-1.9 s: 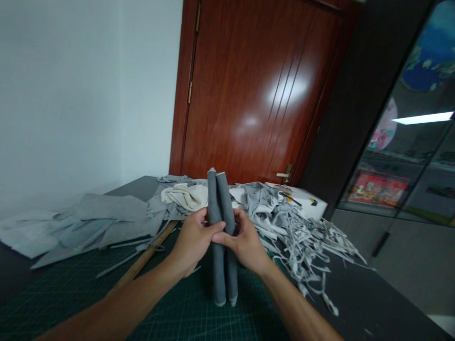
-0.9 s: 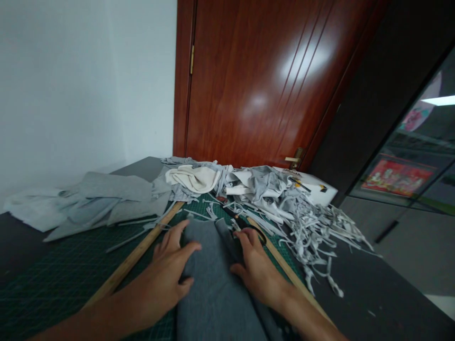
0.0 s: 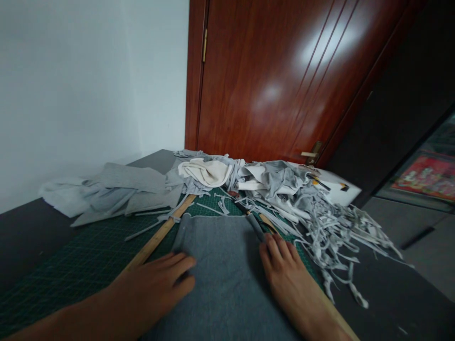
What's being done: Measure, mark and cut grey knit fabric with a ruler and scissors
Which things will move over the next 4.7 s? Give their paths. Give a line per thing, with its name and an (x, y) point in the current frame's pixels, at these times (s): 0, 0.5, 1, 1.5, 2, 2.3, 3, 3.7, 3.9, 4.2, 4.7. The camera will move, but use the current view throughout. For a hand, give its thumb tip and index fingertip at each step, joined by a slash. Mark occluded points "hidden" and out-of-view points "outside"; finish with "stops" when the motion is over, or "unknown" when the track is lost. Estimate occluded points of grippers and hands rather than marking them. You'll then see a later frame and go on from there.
dark grey knit fabric piece: (223, 277) (216, 277) (219, 259) (243, 240) (238, 145) (242, 160) (236, 167) stops
light grey knit fabric piece: (283, 179) (283, 179) (283, 179) (283, 179) (283, 179) (283, 179) (283, 179) (288, 166) (278, 181) (267, 192) (265, 219)
right hand: (274, 263)/(259, 248) (274, 263)/(257, 257) (248, 258)/(244, 255) (267, 235)/(266, 232) (297, 218)/(298, 213) (298, 219)/(299, 214) unknown

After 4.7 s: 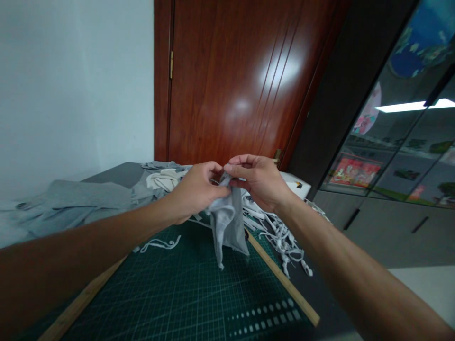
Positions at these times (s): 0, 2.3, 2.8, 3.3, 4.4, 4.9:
light grey knit fabric piece: (227, 218) (188, 270) (199, 276) (190, 270) (185, 282) (188, 283)
right hand: (223, 168)/(232, 165) (237, 316)/(232, 312) outside (169, 310)/(187, 254) outside unknown

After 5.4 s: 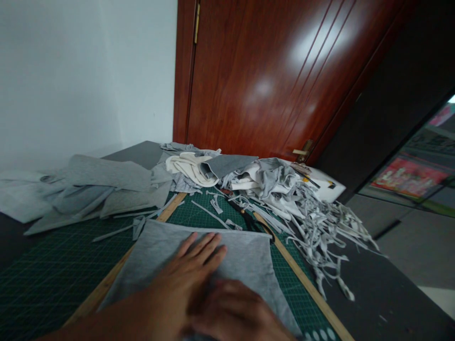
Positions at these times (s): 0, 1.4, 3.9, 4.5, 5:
light grey knit fabric piece: (203, 277) (197, 270) (194, 264) stops
wooden ruler: (119, 268) (119, 268) (177, 225) (192, 240) (195, 253)
left hand: (211, 303)/(228, 255) (187, 317)/(206, 242) (188, 261)/(196, 221) (187, 272)/(200, 230) (185, 275)/(192, 231)

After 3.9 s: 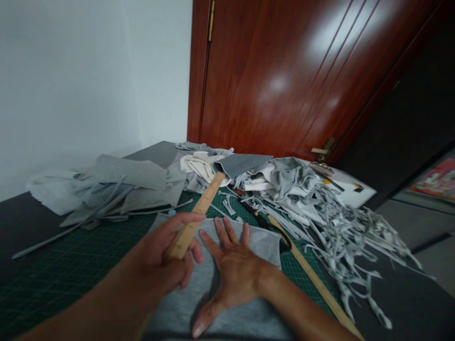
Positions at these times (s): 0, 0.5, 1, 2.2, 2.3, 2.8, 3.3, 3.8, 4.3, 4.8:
wooden ruler: (191, 227) (203, 245) (208, 261) (203, 266) (202, 266) (203, 267) (203, 263) (204, 264) (199, 265) (199, 268)
left hand: (201, 263)/(210, 222) (200, 273)/(213, 231) (198, 276)/(205, 231) (203, 243)/(219, 223) (203, 245)/(219, 224) (204, 243)/(219, 224) (199, 248)/(218, 224) stops
right hand: outside/(200, 230) (193, 340)/(209, 224) (196, 335)/(205, 223) (193, 284)/(201, 262) (195, 283)/(200, 264) (186, 311)/(188, 303) (198, 278)/(195, 263) (198, 290)/(203, 305) (200, 278)/(200, 285) (210, 268)/(199, 246)

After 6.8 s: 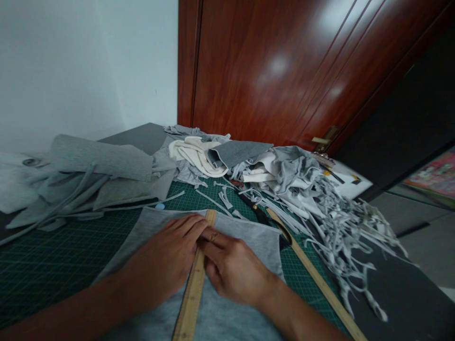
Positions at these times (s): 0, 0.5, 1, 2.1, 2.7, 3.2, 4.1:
left hand: (194, 244)/(213, 227) (198, 250)/(215, 227) (203, 252)/(218, 222) outside/(212, 241) (168, 339)/(209, 218) (179, 332)/(212, 222) (189, 325)/(214, 238)
right hand: (205, 259)/(190, 255) (211, 252)/(211, 219) (210, 253)/(216, 214) (205, 255)/(213, 218) (206, 255)/(216, 217) (209, 249)/(215, 218) (203, 251)/(212, 220)

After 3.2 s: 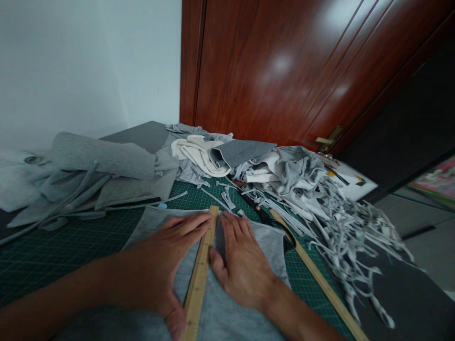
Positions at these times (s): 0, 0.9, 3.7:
wooden ruler: (200, 272) (202, 273) (199, 290)
left hand: (182, 336)/(215, 223) (192, 329)/(217, 239) outside/(214, 230)
right hand: (212, 251)/(218, 218) (207, 253)/(215, 221) outside/(192, 338)

